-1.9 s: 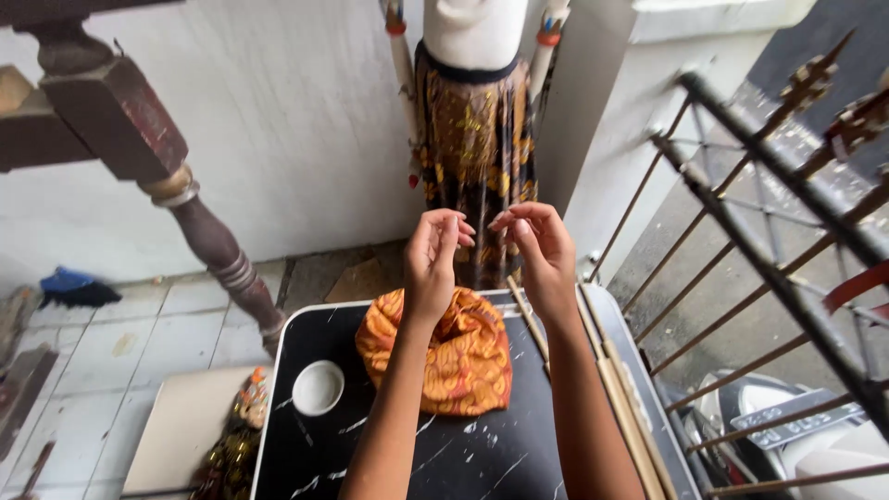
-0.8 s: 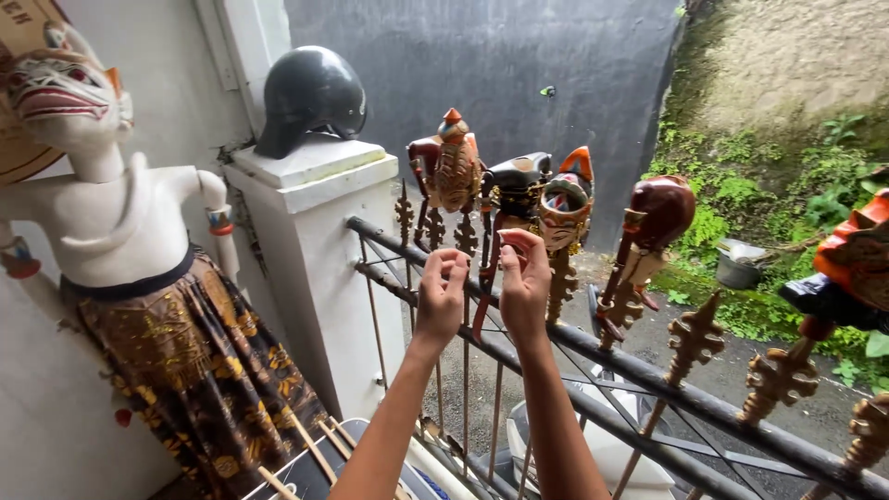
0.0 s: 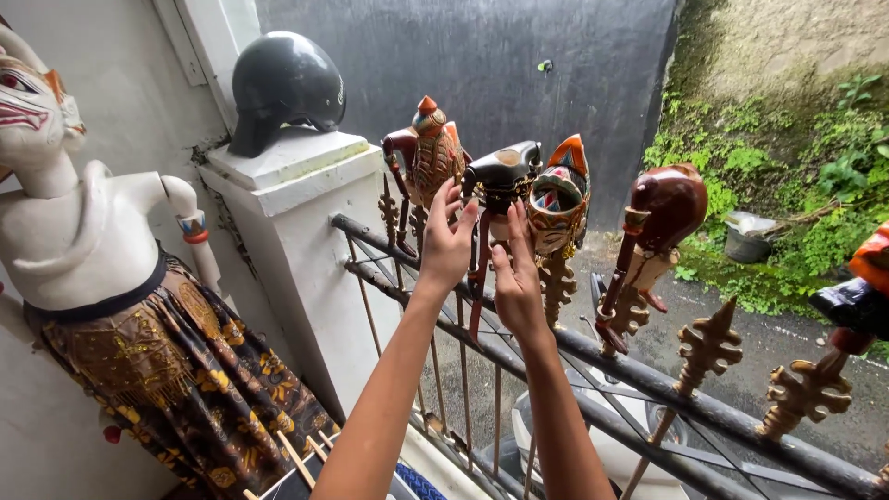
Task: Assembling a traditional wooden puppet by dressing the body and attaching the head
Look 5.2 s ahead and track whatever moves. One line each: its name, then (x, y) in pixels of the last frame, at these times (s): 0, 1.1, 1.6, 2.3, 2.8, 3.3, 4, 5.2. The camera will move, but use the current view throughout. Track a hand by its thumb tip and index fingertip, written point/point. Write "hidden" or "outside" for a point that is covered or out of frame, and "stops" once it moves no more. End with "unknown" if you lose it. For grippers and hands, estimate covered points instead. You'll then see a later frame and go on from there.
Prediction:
black and gold wooden puppet torso: (501, 183) (480, 152) (465, 151) (336, 249) (127, 415) outside outside (103, 499)
left hand: (473, 198)/(454, 181) (436, 149)/(448, 150) (405, 145)/(417, 147) (254, 221)/(279, 229) (28, 414)/(60, 403) outside outside outside
right hand: (497, 246)/(510, 205) (489, 229)/(505, 184) (460, 210)/(513, 156) (343, 283)/(372, 241) (148, 450)/(175, 351) outside outside/(94, 485) outside/(153, 448)

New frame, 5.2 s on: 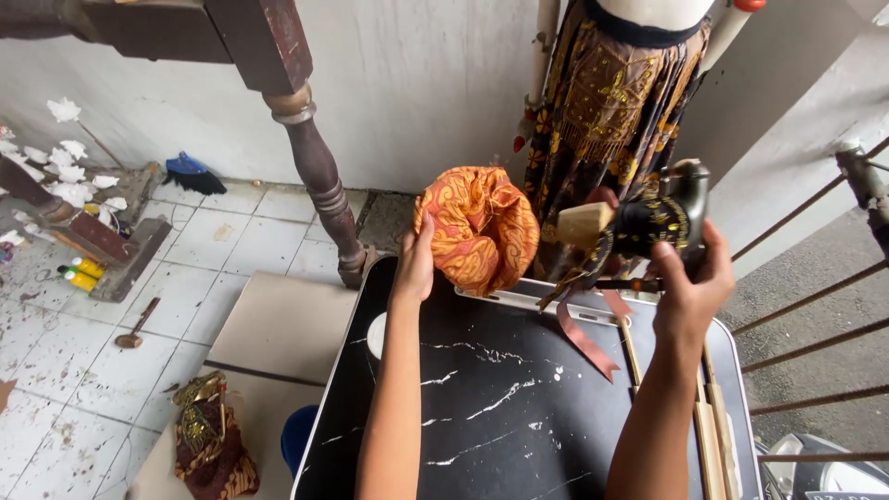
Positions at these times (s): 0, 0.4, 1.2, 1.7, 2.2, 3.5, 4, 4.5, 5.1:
black and gold wooden puppet torso: (645, 225) (586, 230) (572, 221) (575, 223) (567, 229) (538, 299) (530, 311) (530, 315) (537, 332)
orange batik drawstring skirt: (478, 229) (507, 230) (506, 228) (506, 240) (505, 251) (530, 319) (526, 325) (525, 328) (525, 333)
left hand: (430, 215)/(439, 206) (479, 224)/(484, 196) (493, 234)/(485, 208) (485, 236)/(497, 216) (491, 236)/(500, 212) (531, 311)/(545, 276) (516, 297)/(525, 279) (523, 275)/(522, 278) (504, 236)/(504, 198)
right hand: (662, 246)/(694, 216) (597, 248)/(641, 215) (588, 237)/(611, 213) (592, 231)/(609, 216) (586, 234)/(576, 224) (557, 326)/(550, 277) (539, 333)/(543, 291) (542, 335)/(537, 299) (549, 308)/(545, 306)

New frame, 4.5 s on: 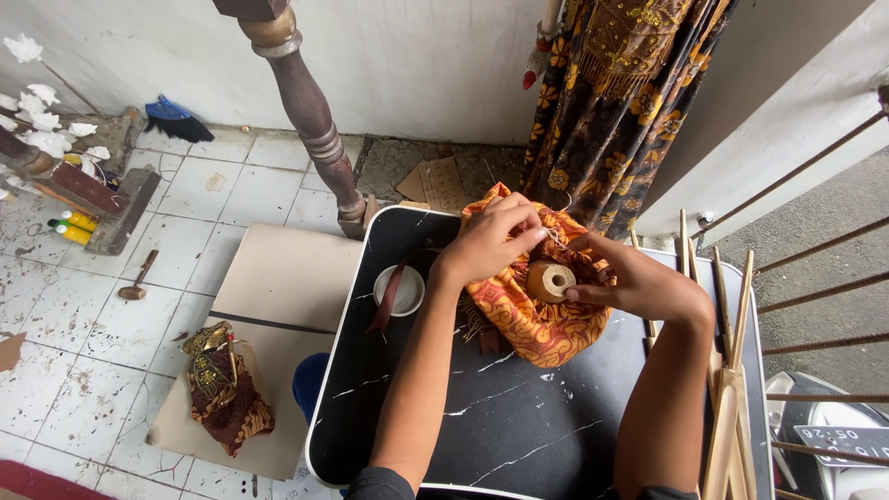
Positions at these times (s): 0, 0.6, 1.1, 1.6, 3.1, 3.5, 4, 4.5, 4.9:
black and gold wooden puppet torso: (550, 281) (556, 297) (569, 303) (569, 303) (569, 303) (569, 303) (569, 303) (569, 303) (563, 282)
orange batik drawstring skirt: (538, 287) (537, 293) (534, 298) (537, 298) (534, 302) (537, 301) (541, 304) (544, 306) (536, 287)
left hand: (539, 232)/(537, 235) (521, 190)/(522, 145) (538, 246)/(543, 234) (546, 244)/(556, 230) (536, 255)/(543, 244) (531, 234)/(536, 227) (528, 208)/(537, 218) (516, 198)/(525, 215) (461, 181)/(463, 196)
right hand: (559, 298)/(554, 259) (567, 269)/(562, 265) (572, 253)/(567, 252) (571, 240)/(563, 231) (642, 199)/(648, 187) (614, 218)/(619, 203) (646, 202)/(647, 194) (582, 280)/(577, 269) (617, 271)/(618, 276)

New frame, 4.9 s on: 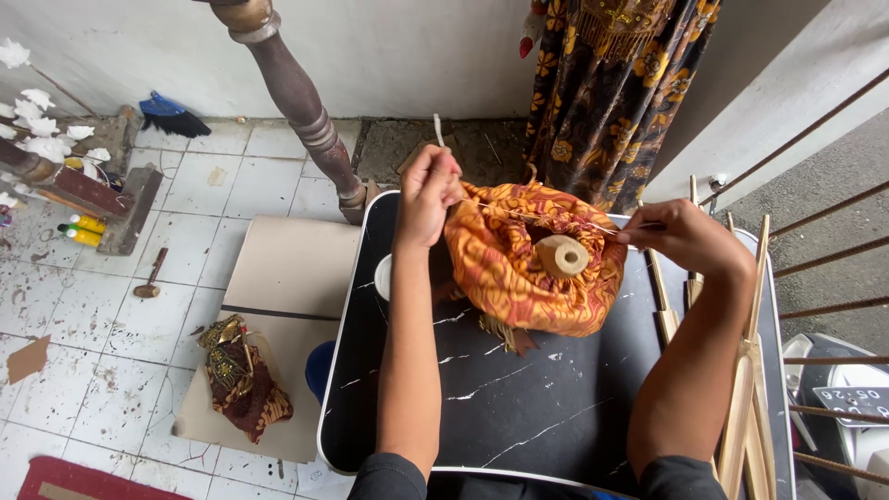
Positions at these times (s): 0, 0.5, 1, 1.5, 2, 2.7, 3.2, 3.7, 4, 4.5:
black and gold wooden puppet torso: (560, 257) (559, 279) (541, 288) (545, 233) (542, 230) stops
left hand: (449, 158)/(452, 174) (484, 169)/(487, 186) (472, 154)/(482, 167) (561, 252)/(567, 198) (545, 253)/(546, 207) (528, 260)/(532, 199) (552, 263)/(551, 176) (558, 235)/(566, 199) (557, 244)/(554, 194) (517, 220)/(516, 208)
right hand: (619, 241)/(621, 247) (593, 246)/(581, 187) (557, 323)/(556, 251) (554, 247)/(562, 212) (559, 255)/(554, 213) (539, 243)/(538, 197) (536, 253)/(532, 204) (555, 258)/(550, 218) (552, 258)/(549, 207) (565, 247)/(566, 208)

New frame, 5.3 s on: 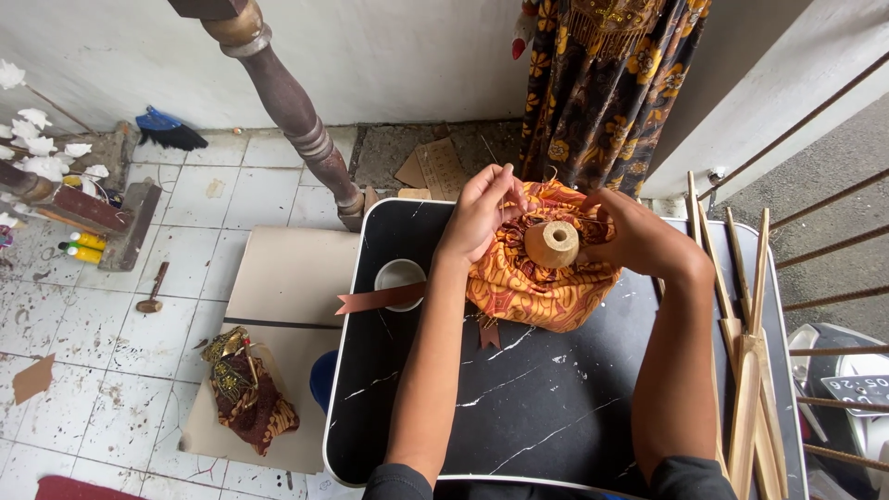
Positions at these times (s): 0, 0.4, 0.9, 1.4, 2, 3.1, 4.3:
black and gold wooden puppet torso: (551, 243) (549, 251) (549, 251) (549, 251) (539, 254) (545, 271) (545, 271)
left hand: (509, 169)/(515, 189) (518, 177)/(521, 194) (501, 177)/(504, 192) (507, 172)/(504, 192) (484, 184)/(479, 200) (519, 246)/(525, 232) (513, 175)/(510, 198)
right hand: (584, 258)/(584, 210) (594, 227)/(604, 238) (592, 206)/(620, 234) (571, 199)/(594, 224) (585, 221)/(618, 243) (597, 194)/(598, 207) (568, 243)/(569, 237)

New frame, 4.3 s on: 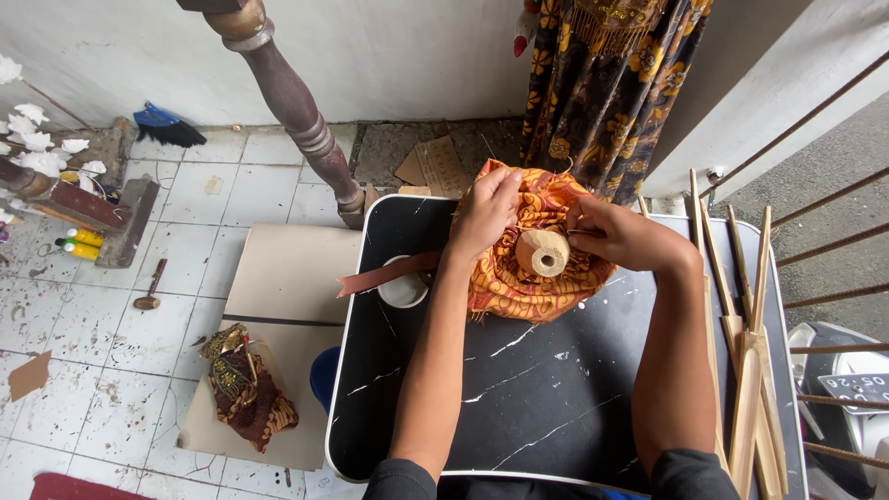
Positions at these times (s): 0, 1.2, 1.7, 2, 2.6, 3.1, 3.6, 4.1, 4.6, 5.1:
left hand: (518, 173)/(515, 196) (475, 153)/(470, 161) (523, 253)/(524, 240) (519, 250)/(515, 247) (545, 213)/(546, 226) (562, 198)/(558, 211) (534, 179)/(538, 169) (601, 235)/(596, 221) (582, 217)/(591, 211) (492, 170)/(497, 182)
right hand: (572, 241)/(573, 236) (604, 236)/(596, 223) (585, 251)/(596, 253) (598, 249)/(607, 256) (587, 208)/(586, 227) (559, 218)/(546, 216) (601, 203)/(591, 216) (612, 194)/(613, 220) (597, 214)/(596, 242) (598, 212)/(604, 236)

